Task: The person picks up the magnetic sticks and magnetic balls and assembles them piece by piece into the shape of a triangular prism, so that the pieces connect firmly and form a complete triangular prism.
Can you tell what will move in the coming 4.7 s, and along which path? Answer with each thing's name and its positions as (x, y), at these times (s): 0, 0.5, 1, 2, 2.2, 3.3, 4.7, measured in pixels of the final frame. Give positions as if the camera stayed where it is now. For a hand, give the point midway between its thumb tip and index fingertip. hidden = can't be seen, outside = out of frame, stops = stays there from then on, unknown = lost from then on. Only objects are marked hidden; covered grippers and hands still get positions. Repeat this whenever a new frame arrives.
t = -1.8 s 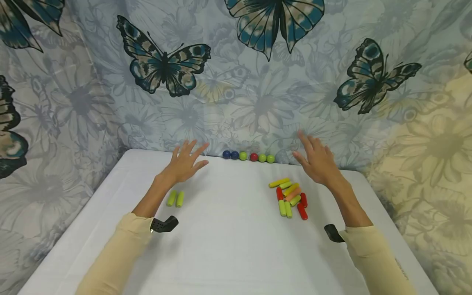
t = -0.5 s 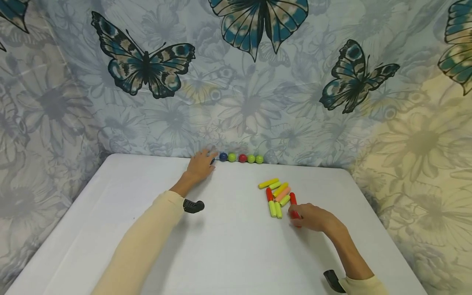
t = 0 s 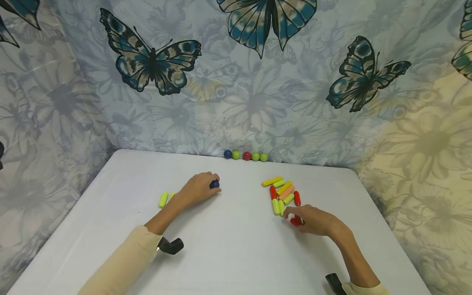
blue magnetic ball: (215, 184) (218, 233) (222, 227) (222, 226) (222, 226) (224, 226) (226, 225)
red magnetic stick: (296, 221) (248, 231) (235, 228) (237, 228) (237, 228) (240, 227) (241, 226)
green magnetic ball: (264, 157) (264, 157) (264, 157) (264, 157) (264, 159) (254, 227) (255, 226)
left hand: (226, 186) (230, 234) (237, 231) (238, 230) stops
right hand: (297, 227) (251, 234) (241, 230) (270, 154) (270, 157) (254, 232) (285, 205)

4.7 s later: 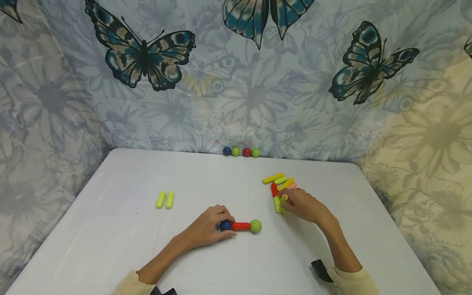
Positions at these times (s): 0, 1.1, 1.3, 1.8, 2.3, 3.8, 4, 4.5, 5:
lime green magnetic stick: (283, 205) hidden hidden hidden (291, 203) (253, 213) stops
green magnetic ball: (255, 152) (255, 152) (255, 152) (255, 152) (255, 152) (255, 152) (256, 155) (252, 173) (253, 200)
right hand: (287, 204) (278, 206) (282, 206) (296, 205) (294, 206) (261, 152) (261, 156) (255, 176) (255, 205)

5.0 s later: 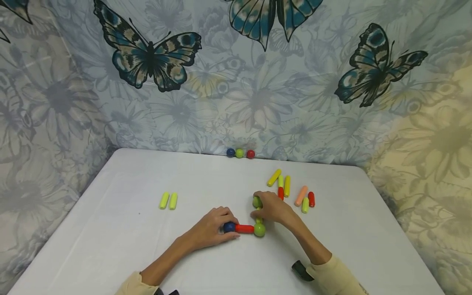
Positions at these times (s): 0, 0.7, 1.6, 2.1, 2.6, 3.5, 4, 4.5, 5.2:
lime green magnetic stick: (259, 220) (257, 215) (257, 212) (255, 211) (254, 212) (245, 211) (246, 213) stops
green magnetic ball: (257, 202) (254, 200) (254, 200) (254, 200) (254, 200) (240, 200) stops
lime green magnetic stick: (173, 201) (173, 201) (209, 208) (230, 213) (232, 213) (233, 210) stops
red magnetic stick: (311, 199) (311, 199) (311, 199) (311, 199) (311, 199) (311, 199) (311, 199) (318, 206) (324, 212)
left hand: (246, 232) (245, 232) (186, 203) (238, 216) (240, 216) (242, 212) (240, 224) stops
right hand: (259, 207) (262, 221) (261, 232) (260, 230) (260, 227) (257, 229) (259, 232) (307, 201) (327, 206)

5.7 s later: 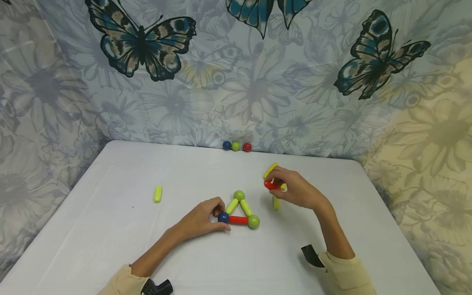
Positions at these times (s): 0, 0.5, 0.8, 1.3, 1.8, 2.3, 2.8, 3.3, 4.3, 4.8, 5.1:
red magnetic stick: (271, 185) (226, 206) (225, 212) stops
lime green magnetic stick: (301, 198) (301, 198) (301, 198) (303, 199) (305, 199) (285, 186) (257, 212) stops
red magnetic ball: (247, 147) (247, 147) (247, 147) (247, 147) (247, 147) (247, 147) (247, 147) (247, 147) (255, 162) (263, 203) (260, 206)
right hand: (274, 190) (231, 210) (230, 214) (286, 190) (314, 200) (292, 192) (265, 212) (266, 203) (258, 164) (267, 209) (266, 211)

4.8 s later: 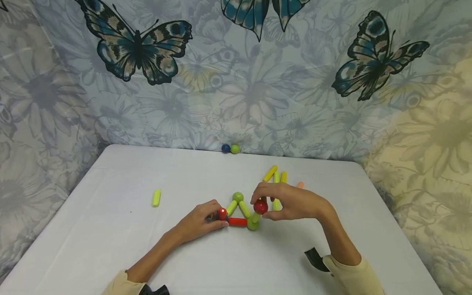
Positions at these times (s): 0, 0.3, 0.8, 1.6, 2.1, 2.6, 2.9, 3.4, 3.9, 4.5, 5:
blue magnetic ball: (226, 148) (226, 148) (226, 148) (228, 149) (219, 163) (224, 207) stops
lime green magnetic stick: (276, 205) (276, 205) hidden hidden hidden hidden hidden hidden (275, 206) (276, 199) (255, 191)
left hand: (231, 223) (231, 224) (230, 223) (235, 152) (231, 165) (233, 208) (235, 212) (234, 218) stops
right hand: (264, 213) (264, 215) (260, 226) (261, 226) (260, 226) (260, 226) (259, 226) (263, 219) (277, 201) (284, 206) (258, 193)

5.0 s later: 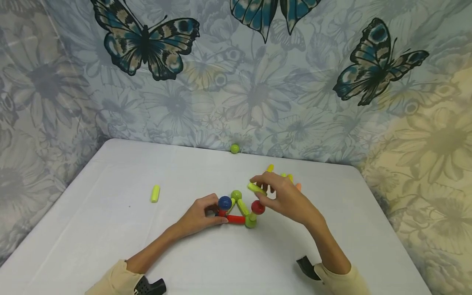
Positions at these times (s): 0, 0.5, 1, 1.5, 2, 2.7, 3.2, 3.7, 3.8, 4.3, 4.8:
green magnetic ball: (251, 221) (251, 221) (251, 221) (251, 221) (251, 221) (251, 221) hidden hidden hidden (250, 220) (227, 221)
green magnetic ball: (236, 195) (236, 195) (236, 195) (236, 195) (236, 195) (236, 195) (236, 195) (236, 195) (236, 195) (236, 195) (254, 210)
red magnetic stick: (222, 213) (222, 212) (223, 213) (223, 213) (222, 213) (223, 211) (223, 212) (223, 212) (223, 212) (223, 212) (228, 193)
lime green magnetic stick: (254, 216) (254, 216) (254, 216) (254, 216) (254, 216) (254, 216) (254, 212) (255, 208) (253, 207) (252, 208) (234, 216)
red magnetic ball: (258, 207) (258, 207) (258, 207) (258, 207) (258, 207) (258, 207) (258, 207) (257, 198) (255, 197) (255, 194) (241, 209)
blue magnetic ball: (225, 203) (225, 203) (225, 203) (225, 203) (225, 203) (225, 203) (225, 203) (225, 202) (224, 202) (225, 203) (235, 178)
lime green magnetic stick: (256, 189) (241, 205) (243, 205) (243, 205) (243, 205) (243, 205) (243, 205) (242, 200) (241, 200) (241, 198) (238, 192)
long peach magnetic stick: (299, 187) (299, 187) (299, 187) (294, 200) (296, 189) (289, 195) (238, 217) (237, 211) (236, 211) (239, 212) (230, 201)
right hand: (260, 192) (245, 209) (255, 194) (296, 191) (306, 193) (299, 208) (254, 230) (252, 221) (251, 221) (257, 223) (248, 233)

